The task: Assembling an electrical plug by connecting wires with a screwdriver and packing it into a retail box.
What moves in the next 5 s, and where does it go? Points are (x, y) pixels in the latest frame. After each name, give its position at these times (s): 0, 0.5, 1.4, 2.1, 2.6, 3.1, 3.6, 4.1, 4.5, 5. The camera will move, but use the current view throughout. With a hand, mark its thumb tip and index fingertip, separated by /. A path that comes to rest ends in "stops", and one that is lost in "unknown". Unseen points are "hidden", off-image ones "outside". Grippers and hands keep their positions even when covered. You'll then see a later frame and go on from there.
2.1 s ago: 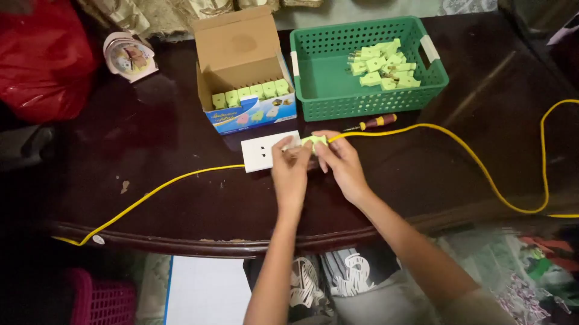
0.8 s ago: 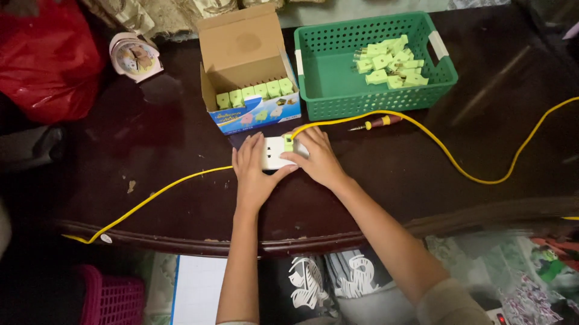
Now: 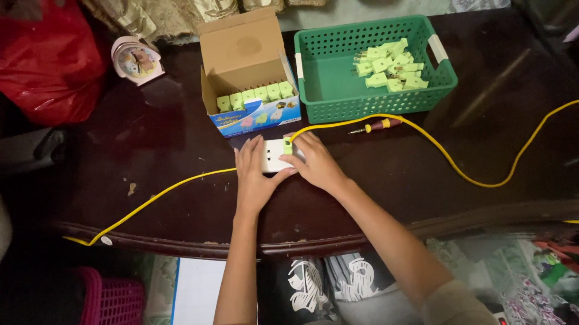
light green plug: (288, 145) (288, 146) (294, 140) (289, 145) (288, 146) (288, 146) (288, 145) (288, 145) (301, 136) (324, 131)
yellow cable: (443, 151) (443, 151) (446, 150) (444, 153) (443, 154) (443, 152) (444, 153) (444, 153) (454, 150) (465, 148)
left hand: (296, 173)/(263, 139) (296, 173)/(263, 139) (297, 173)/(264, 140) (296, 173)/(264, 140) (296, 174)/(263, 140) (297, 173)/(264, 139) (296, 173)/(264, 140) (297, 173)/(264, 139) (297, 175)/(264, 141) (326, 158)/(318, 124)
right hand: (283, 158)/(287, 143) (283, 157)/(286, 143) (285, 149)/(288, 132) (281, 158)/(288, 143) (283, 159)/(287, 144) (282, 160)/(285, 140) (281, 157)/(284, 140) (283, 157)/(290, 145) (289, 144)/(296, 129) (316, 140)/(320, 121)

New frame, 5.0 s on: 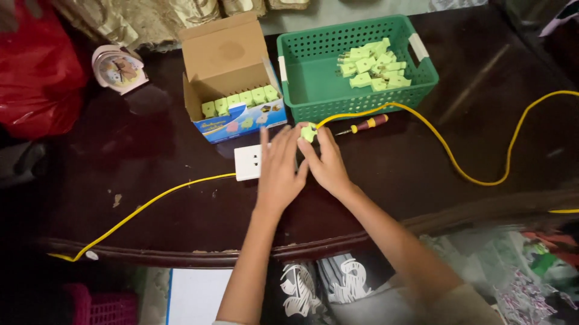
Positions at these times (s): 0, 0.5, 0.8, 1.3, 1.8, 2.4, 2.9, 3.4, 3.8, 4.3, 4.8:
light green plug: (308, 133) (345, 132) (347, 140) (352, 150) (353, 150) (352, 151) (353, 150) (350, 148) stops
maroon and yellow screwdriver: (364, 125) (374, 123) (383, 136) (366, 130) (363, 129) (361, 129) (363, 131) (361, 123) (360, 124) (363, 127) (357, 125)
yellow cable: (445, 144) (476, 142) stops
left hand: (312, 160)/(301, 127) (347, 138)/(340, 122) (353, 147)/(342, 131) (355, 157)/(350, 143) (355, 158)/(351, 143) (355, 158)/(351, 143) (355, 158)/(351, 142) (353, 156)/(345, 139) (352, 155)/(342, 138) stops
right hand: (301, 143)/(304, 123) (367, 136)/(372, 119) (389, 138)/(395, 131) (372, 121)/(378, 111) (370, 120)/(369, 110) (370, 109)/(363, 110) (374, 107)/(370, 102) (382, 98)/(361, 93) (372, 103)/(364, 105) (367, 108)/(367, 107) (370, 108)/(361, 96)

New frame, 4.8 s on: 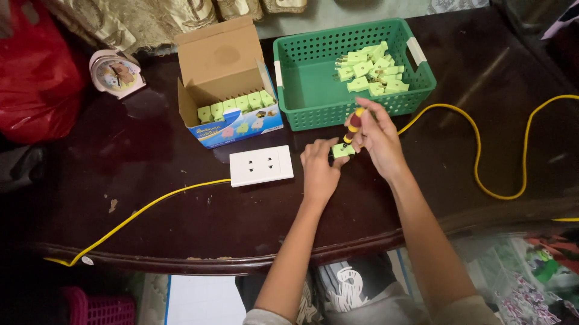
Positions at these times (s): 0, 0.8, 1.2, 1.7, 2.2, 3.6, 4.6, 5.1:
right hand: (366, 112)/(357, 100) (350, 122)/(358, 114) (357, 119)/(348, 103) (360, 116)/(356, 100) (358, 119)/(351, 108) (359, 118)/(353, 108) (359, 119)/(363, 111) (352, 124)/(355, 109)

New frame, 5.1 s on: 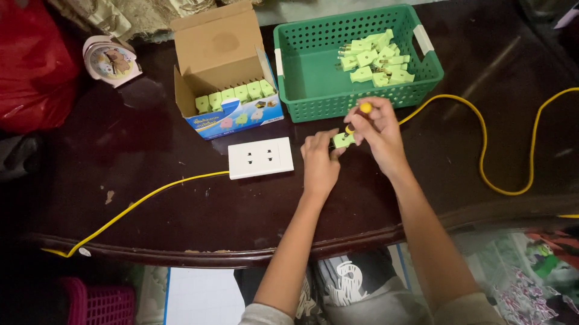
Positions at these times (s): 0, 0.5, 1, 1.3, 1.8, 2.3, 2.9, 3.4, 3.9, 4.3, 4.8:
light green plug: (344, 140) (344, 139) (343, 139) (342, 139) (336, 138) (341, 161) (340, 160) (333, 159) (338, 166) stops
maroon and yellow screwdriver: (356, 122) (359, 121) (359, 122) (359, 117) (365, 112) (361, 120) (369, 118) stops
left hand: (342, 149)/(337, 132) (342, 148)/(337, 130) (340, 148)/(336, 131) (339, 148)/(335, 130) (331, 147)/(327, 128) (359, 169)/(340, 144) (357, 167)/(336, 137) (342, 169)/(328, 154) (328, 142)/(326, 147) (328, 133)/(329, 133) (311, 166)/(325, 143)
right hand: (356, 116)/(358, 99) (357, 114)/(366, 102) (356, 113)/(364, 105) (368, 105)/(363, 91) (387, 98)/(380, 88) (374, 102)/(370, 100) (381, 106)/(390, 103) (355, 150)/(351, 145) (348, 157)/(351, 154) (347, 157)/(349, 155) (353, 150)/(354, 151)

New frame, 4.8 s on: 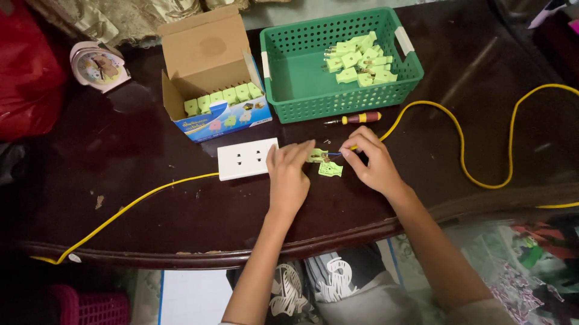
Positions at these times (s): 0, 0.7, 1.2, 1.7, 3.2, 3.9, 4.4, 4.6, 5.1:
maroon and yellow screwdriver: (356, 118) (356, 118) (356, 118) (356, 118) (346, 119) (352, 121) (344, 146) (345, 145) (346, 149)
small brass plug pin: (324, 157) (321, 164) (322, 164) (324, 160) (313, 134) (320, 133) (319, 135) (320, 135) (319, 141)
left hand: (301, 167)/(314, 144) (320, 160)/(321, 160) (317, 165)/(318, 153) (315, 168)/(312, 144) (308, 142)/(308, 135) (316, 141)/(316, 135) (317, 142)/(315, 134) (320, 145)/(317, 138) (319, 149)/(318, 137)
right hand: (341, 150)/(342, 151) (340, 153)/(339, 153) (340, 155)/(336, 157) (338, 154)/(337, 154) (337, 121)/(344, 119) (351, 127)/(356, 121) (341, 152)/(346, 142) (341, 149)/(343, 141) (340, 153)/(345, 144)

